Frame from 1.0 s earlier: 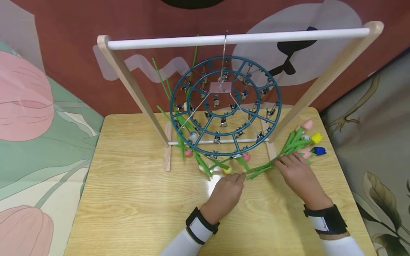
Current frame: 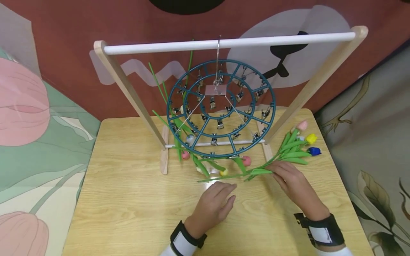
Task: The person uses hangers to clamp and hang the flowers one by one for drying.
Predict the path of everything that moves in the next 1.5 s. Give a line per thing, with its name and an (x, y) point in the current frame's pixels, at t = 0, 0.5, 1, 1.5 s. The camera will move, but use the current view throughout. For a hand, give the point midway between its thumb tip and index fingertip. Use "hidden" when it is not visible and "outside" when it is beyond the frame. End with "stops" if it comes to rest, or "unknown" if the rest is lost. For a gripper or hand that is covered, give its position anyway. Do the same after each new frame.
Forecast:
pink tulip: (252, 173) (234, 179) (232, 177) (225, 170)
left hand: (237, 192) (242, 178) (242, 180) (244, 177)
right hand: (270, 173) (246, 179) (266, 145) (258, 137)

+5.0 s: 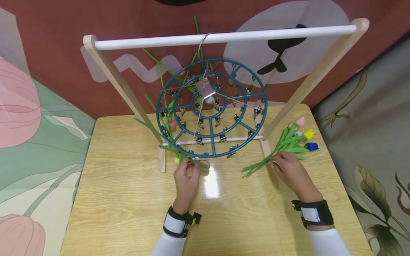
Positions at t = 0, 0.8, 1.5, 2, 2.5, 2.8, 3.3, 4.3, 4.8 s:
pink tulip: (183, 154) (199, 164) (199, 164) (190, 160) stops
yellow tulip: (283, 149) (283, 149) (281, 160) (281, 174) (247, 179) (237, 176) (234, 174) (228, 172) (225, 166)
left hand: (200, 161) (207, 161) (212, 169) (230, 181) (228, 178) (221, 176) (206, 170) (239, 170) (237, 167)
right hand: (274, 162) (263, 163) (257, 168) (254, 173) (236, 179) (241, 176) (248, 175) (252, 162) (240, 151)

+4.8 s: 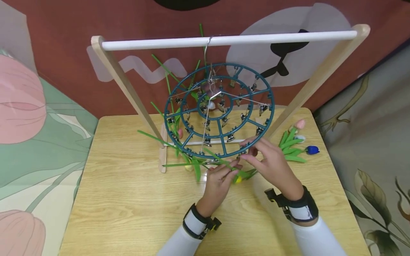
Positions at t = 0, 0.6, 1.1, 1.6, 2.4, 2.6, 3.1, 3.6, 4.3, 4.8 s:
yellow tulip: (229, 166) (216, 162) (213, 165) (210, 163) (205, 162) (205, 162) (214, 160) (208, 161) stops
blue tulip: (290, 156) (290, 156) (290, 156) (290, 156) (290, 156) (290, 156) (290, 156) (290, 156) (290, 156) (282, 160)
left hand: (242, 167) (235, 160) (235, 160) (236, 161) (228, 161) (225, 162) (222, 164) (232, 184) (236, 187) (250, 183)
right hand: (244, 151) (243, 164) (242, 166) (240, 165) (261, 174) (268, 173) (280, 167) (291, 161) (270, 166) (269, 167)

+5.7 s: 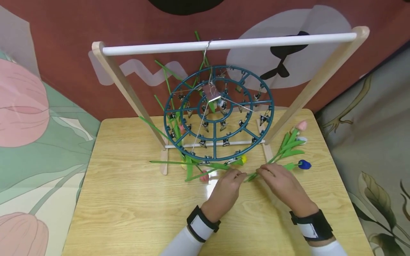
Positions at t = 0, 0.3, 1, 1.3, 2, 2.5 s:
blue tulip: (275, 170) (264, 171) (260, 174) (253, 173) (236, 172) (232, 169)
left hand: (244, 177) (238, 176) (234, 178) (249, 178) (254, 173) (253, 174)
right hand: (264, 173) (274, 170) (282, 172) (272, 173) (266, 154) (260, 145)

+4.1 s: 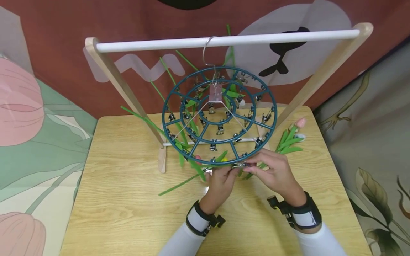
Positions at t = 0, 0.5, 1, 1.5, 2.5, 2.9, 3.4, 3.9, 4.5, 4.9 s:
round teal clip hanger: (220, 115) (219, 113) (216, 111) (207, 107) (206, 110) (209, 112) stops
blue tulip: (213, 169) (212, 165) (208, 165) (193, 160) (187, 160) (190, 164) (193, 165) (206, 167) stops
left hand: (243, 166) (243, 164) (238, 163) (217, 160) (208, 161) (214, 160) (217, 163) (232, 184) (250, 189) (255, 181)
right hand: (247, 168) (245, 166) (257, 163) (264, 168) (267, 168) (276, 164) (284, 157) (282, 160) (269, 160) (268, 163)

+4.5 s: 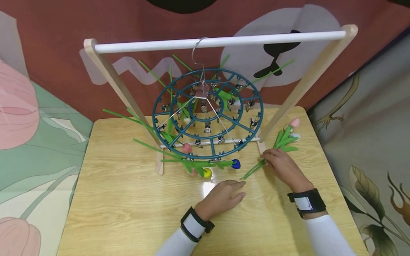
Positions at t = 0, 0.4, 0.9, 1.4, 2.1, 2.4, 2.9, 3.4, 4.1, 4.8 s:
pink tulip: (277, 144) (277, 144) (278, 149) (276, 159) (264, 169) (262, 172) (261, 171) (244, 179) (233, 169) (226, 166)
left hand: (247, 189) (252, 180) (253, 171) (249, 173) (233, 178) (233, 179) (243, 179) (257, 178) (246, 171) (243, 172)
right hand: (266, 160) (265, 162) (263, 162) (258, 168) (277, 166) (280, 170) (276, 171) (254, 177) (252, 155) (245, 155)

